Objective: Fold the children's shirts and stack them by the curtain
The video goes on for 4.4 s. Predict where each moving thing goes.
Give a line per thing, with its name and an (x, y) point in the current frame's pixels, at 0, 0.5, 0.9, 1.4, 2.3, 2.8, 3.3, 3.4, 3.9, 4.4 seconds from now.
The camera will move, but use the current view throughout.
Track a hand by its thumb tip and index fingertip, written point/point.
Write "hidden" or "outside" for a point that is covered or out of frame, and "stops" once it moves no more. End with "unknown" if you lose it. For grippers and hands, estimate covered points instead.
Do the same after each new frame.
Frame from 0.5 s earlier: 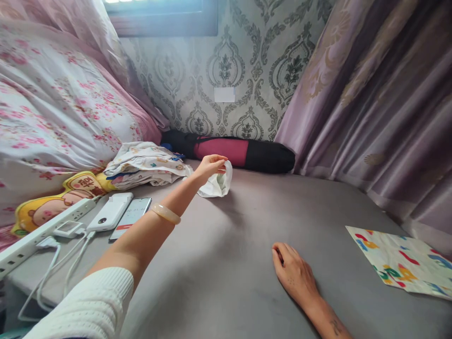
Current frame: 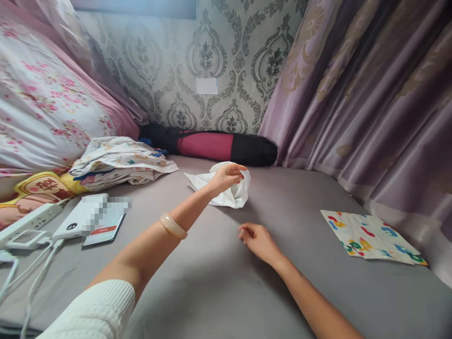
white baby shirt with bear print: (226, 191) (238, 197) (240, 192) (243, 196) (260, 215) (257, 213) (239, 232) (240, 220) (262, 188) (262, 167)
left hand: (243, 178)/(248, 171) (255, 176)/(257, 173) (235, 173)/(234, 175) (235, 178)/(236, 182) (230, 187)/(231, 187) (222, 187)/(221, 188) (218, 170)/(212, 175) (217, 172)/(214, 175) (219, 147)/(224, 149) (228, 139)/(227, 141)
right hand: (242, 231)/(238, 232) (245, 207)/(244, 209) (266, 197)/(269, 197) (273, 196)/(276, 192) (278, 197)/(275, 200) (287, 193)/(280, 195) (279, 180)/(275, 182) (279, 182)/(276, 184) (318, 163)/(301, 162) (316, 155)/(300, 155)

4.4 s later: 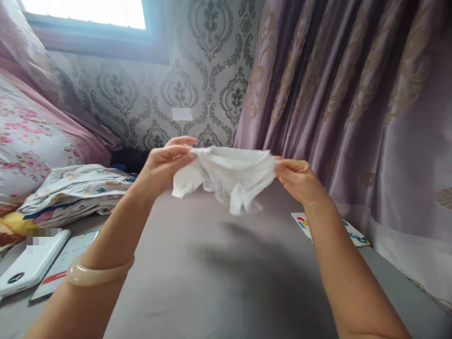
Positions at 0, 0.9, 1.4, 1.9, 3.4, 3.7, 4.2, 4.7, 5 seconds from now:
white baby shirt with bear print: (230, 177) (236, 197) (229, 189) (224, 183) (208, 269) (214, 244) (218, 249) (217, 241) (218, 236)
left hand: (200, 157)/(200, 158) (205, 163)/(206, 165) (202, 155)/(201, 159) (192, 159)/(197, 159) (160, 186)/(165, 185) (186, 195)/(188, 195) (194, 199)/(195, 201) (195, 195)/(197, 198) (198, 192)/(199, 195)
right hand: (265, 165)/(257, 165) (251, 164)/(246, 168) (254, 161)/(249, 163) (255, 162)/(251, 162) (259, 188)/(257, 187) (243, 196)/(242, 199) (240, 200)/(239, 202) (236, 197)/(235, 199) (236, 195)/(235, 198)

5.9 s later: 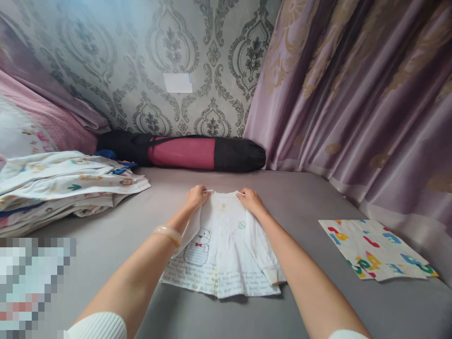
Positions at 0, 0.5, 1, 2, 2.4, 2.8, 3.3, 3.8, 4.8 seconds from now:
left hand: (209, 193)/(207, 193) (205, 193)/(199, 198) (188, 215)/(180, 221) (155, 229)/(151, 230) (145, 215)/(154, 209) (144, 211)/(152, 207) (152, 216)/(153, 213) (179, 252)/(177, 249) (199, 275)/(213, 262)
right hand: (238, 194)/(240, 194) (243, 194)/(244, 196) (265, 225)/(266, 230) (287, 237)/(286, 236) (301, 217)/(286, 213) (300, 213)/(289, 212) (297, 220)/(292, 214) (268, 259)/(265, 253) (226, 259)/(226, 239)

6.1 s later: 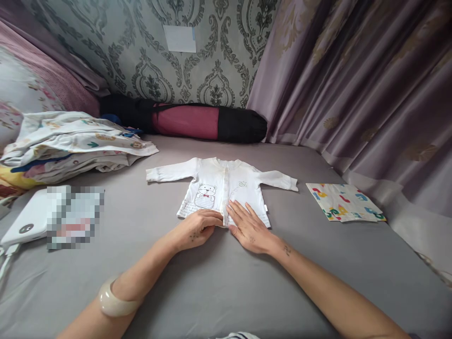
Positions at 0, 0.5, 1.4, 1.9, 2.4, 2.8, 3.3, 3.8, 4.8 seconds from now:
left hand: (214, 226)/(228, 229) (193, 201)/(197, 194) (186, 201)/(186, 195) (184, 192)/(184, 190) (192, 195)/(194, 192) (225, 197)/(226, 187) (232, 183)/(235, 179) (235, 182)/(233, 173) (229, 177)/(224, 167)
right hand: (229, 228)/(225, 208) (219, 228)/(219, 239) (198, 169)/(205, 162) (188, 194)/(197, 182) (184, 240)/(181, 219) (236, 188)/(231, 184) (236, 174)/(238, 166) (241, 161)/(239, 161) (215, 158)/(214, 158)

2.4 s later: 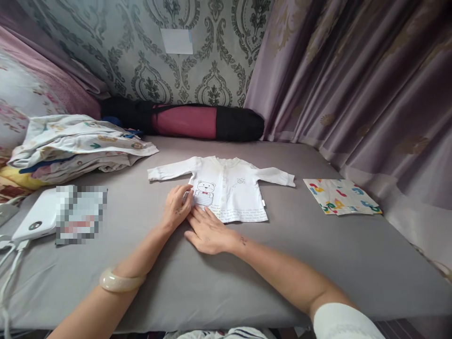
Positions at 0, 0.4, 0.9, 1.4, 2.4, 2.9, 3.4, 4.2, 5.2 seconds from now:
left hand: (192, 192)/(194, 189) (224, 193)/(225, 184) (231, 180)/(234, 176) (234, 180)/(232, 170) (227, 175)/(223, 165) (226, 175)/(223, 167) (226, 174)/(223, 167) (229, 176)/(226, 168) (239, 176)/(237, 176)
right hand: (184, 234)/(182, 215) (235, 185)/(230, 181) (234, 172)/(237, 164) (239, 159)/(237, 159) (214, 157)/(213, 157) (218, 156)/(215, 157) (230, 172)/(226, 165) (224, 214)/(228, 191) unknown

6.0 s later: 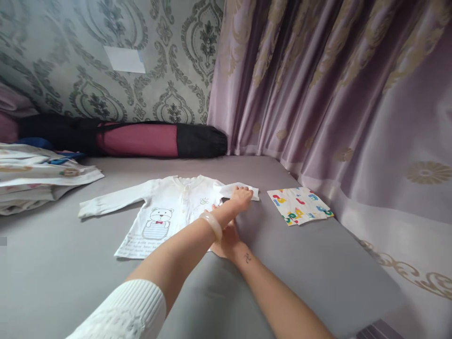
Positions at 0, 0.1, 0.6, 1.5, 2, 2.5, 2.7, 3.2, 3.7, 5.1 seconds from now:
left hand: (249, 201)/(250, 197) (252, 204)/(254, 198) (252, 198)/(256, 198) (220, 171)/(217, 173) (194, 183)/(192, 183) (182, 191)/(179, 194) (179, 192)/(171, 198) (172, 194)/(174, 185) (169, 195)/(172, 196) (166, 195)/(171, 190)

